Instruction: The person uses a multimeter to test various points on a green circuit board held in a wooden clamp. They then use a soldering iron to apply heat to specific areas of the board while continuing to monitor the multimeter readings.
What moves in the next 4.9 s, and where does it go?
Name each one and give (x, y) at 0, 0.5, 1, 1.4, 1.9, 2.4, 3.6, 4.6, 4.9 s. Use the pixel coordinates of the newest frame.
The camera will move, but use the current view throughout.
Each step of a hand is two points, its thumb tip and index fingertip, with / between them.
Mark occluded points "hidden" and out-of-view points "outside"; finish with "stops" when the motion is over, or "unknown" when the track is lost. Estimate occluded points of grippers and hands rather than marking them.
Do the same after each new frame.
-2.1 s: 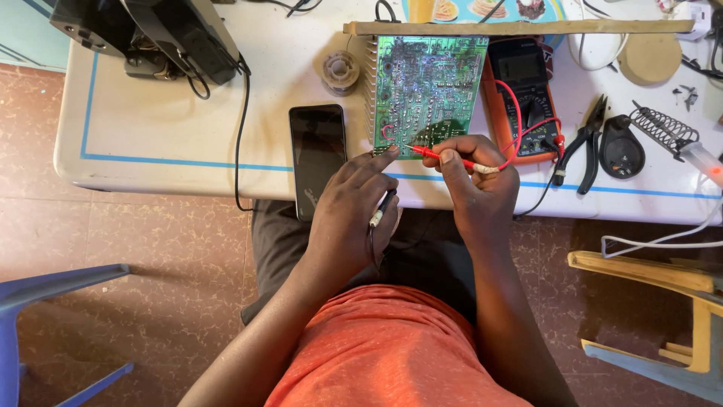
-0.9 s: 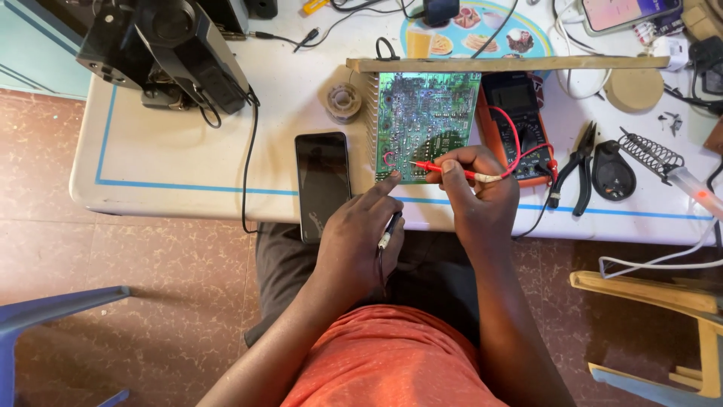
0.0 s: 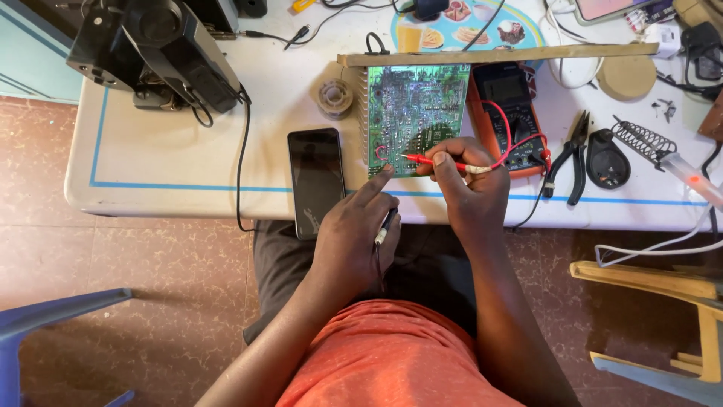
red multimeter probe: (446, 164) (452, 156) (452, 154) (473, 162) (502, 166) (467, 127) (444, 140) stops
black multimeter probe: (385, 227) (390, 229) (390, 231) (386, 224) (357, 206) (367, 141) (390, 147) stops
left hand: (396, 215)/(398, 205) (399, 218)/(398, 208) (401, 221)/(399, 212) (400, 218)/(401, 208) (383, 193)/(383, 178) (396, 128)/(394, 113) (409, 124)/(406, 113) stops
right hand: (436, 152)/(426, 156) (448, 147)/(437, 149) (448, 144)/(436, 147) (468, 151)/(456, 152) (491, 159)/(484, 151) (445, 120)/(450, 113) (432, 126)/(439, 127) (427, 129)/(436, 128) (426, 129)/(436, 130)

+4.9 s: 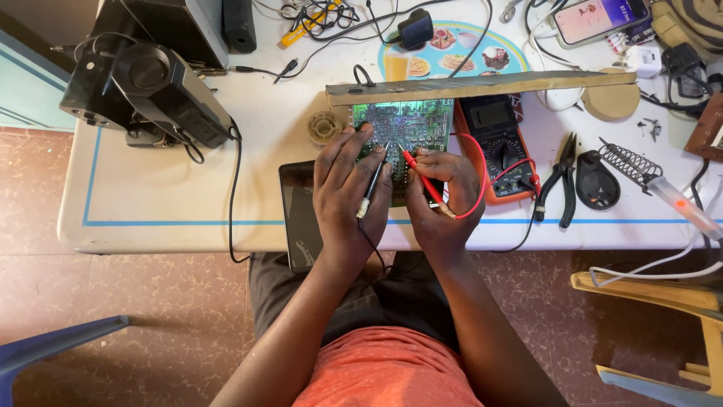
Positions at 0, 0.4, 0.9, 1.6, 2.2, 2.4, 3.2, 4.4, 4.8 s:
red multimeter probe: (426, 182) (429, 182) (429, 180) (431, 180) (427, 183) (431, 182) (407, 168) (409, 175) (413, 175)
black multimeter probe: (372, 188) (371, 189) (371, 189) (370, 190) (368, 192) (317, 189) (324, 193) (335, 171) (331, 168)
left hand: (389, 163)/(387, 151) (391, 165)/(390, 153) (390, 165)/(388, 156) (391, 167)/(389, 155) (387, 170)/(386, 157) (344, 173)/(339, 160) (348, 172)/(343, 160) (363, 155)/(355, 144) (360, 150)/(358, 141)
right hand: (410, 167)/(419, 168) (409, 169)/(420, 167) (410, 167)/(420, 166) (411, 168)/(421, 165) (409, 171)/(420, 170) (412, 174)/(421, 170) (388, 159)/(395, 156) (391, 162)/(398, 161) (394, 164)/(402, 163)

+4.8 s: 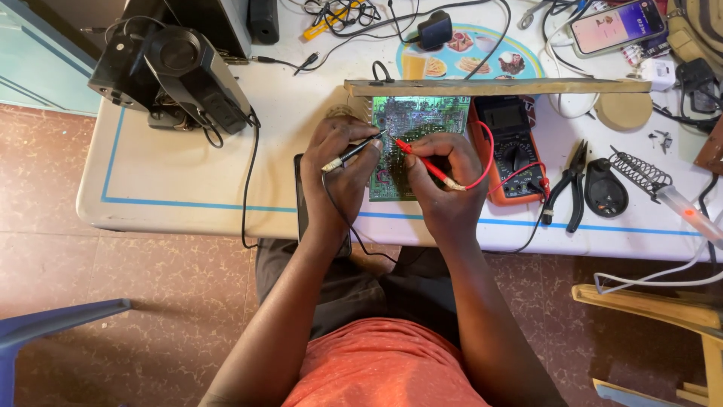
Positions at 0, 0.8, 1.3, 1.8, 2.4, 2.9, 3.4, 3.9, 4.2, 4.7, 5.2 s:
red multimeter probe: (429, 165) (427, 165) (432, 157) (432, 152) (433, 149) (433, 148) (432, 145) (431, 144) (429, 145) (432, 145) (434, 154)
right hand: (412, 153)/(419, 153) (409, 150)/(418, 150) (412, 146)/(422, 145) (415, 141)/(421, 140) (416, 138)/(422, 139) (413, 137)/(420, 137) (416, 136)/(421, 135) (415, 133)/(420, 133) (413, 132)/(418, 133) (418, 133)/(424, 135) (420, 142)/(425, 142)

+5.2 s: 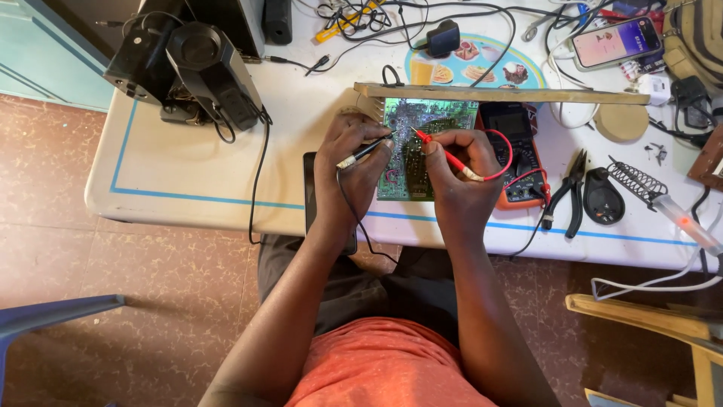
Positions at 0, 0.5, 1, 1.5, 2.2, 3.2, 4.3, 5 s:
red multimeter probe: (445, 154) (449, 159) (457, 171) (505, 178) (494, 193) (467, 209) stops
black multimeter probe: (363, 151) (364, 154) (364, 154) (361, 157) (408, 252) (421, 263) (413, 263) (414, 264)
soldering iron with translucent handle: (670, 209) (670, 209) (670, 209) (670, 209) (670, 209) outside (510, 188) (506, 190)
left hand: (392, 140)/(392, 129) (391, 141)/(391, 130) (390, 142)/(390, 128) (389, 147)/(388, 137) (430, 242)/(449, 233) (435, 244)/(453, 236) (435, 244)/(443, 240) (435, 242)/(444, 240)
right hand: (433, 142)/(437, 143) (436, 147)/(440, 149) (444, 158)/(448, 158) (492, 162)/(491, 159) (470, 196)/(477, 176) outside (532, 207)/(520, 185) (524, 212)/(516, 190)

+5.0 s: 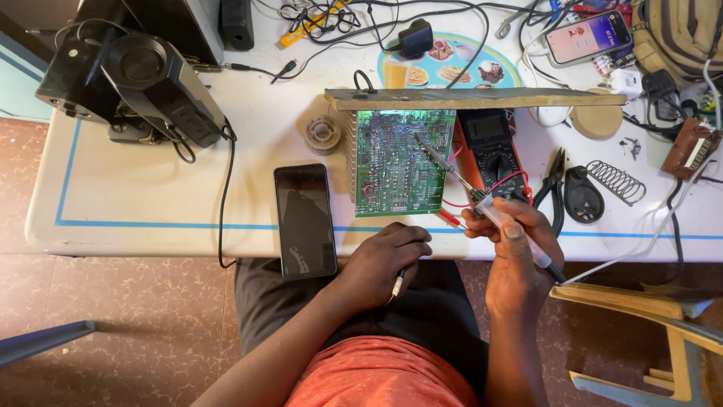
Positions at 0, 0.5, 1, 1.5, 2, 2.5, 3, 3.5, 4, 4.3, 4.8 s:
right hand: (510, 227)/(500, 202) (513, 226)/(499, 201) (519, 224)/(504, 197) (516, 223)/(502, 196) (524, 224)/(509, 196) (521, 227)/(506, 200) (519, 226)/(503, 200) (526, 228)/(508, 200) stops

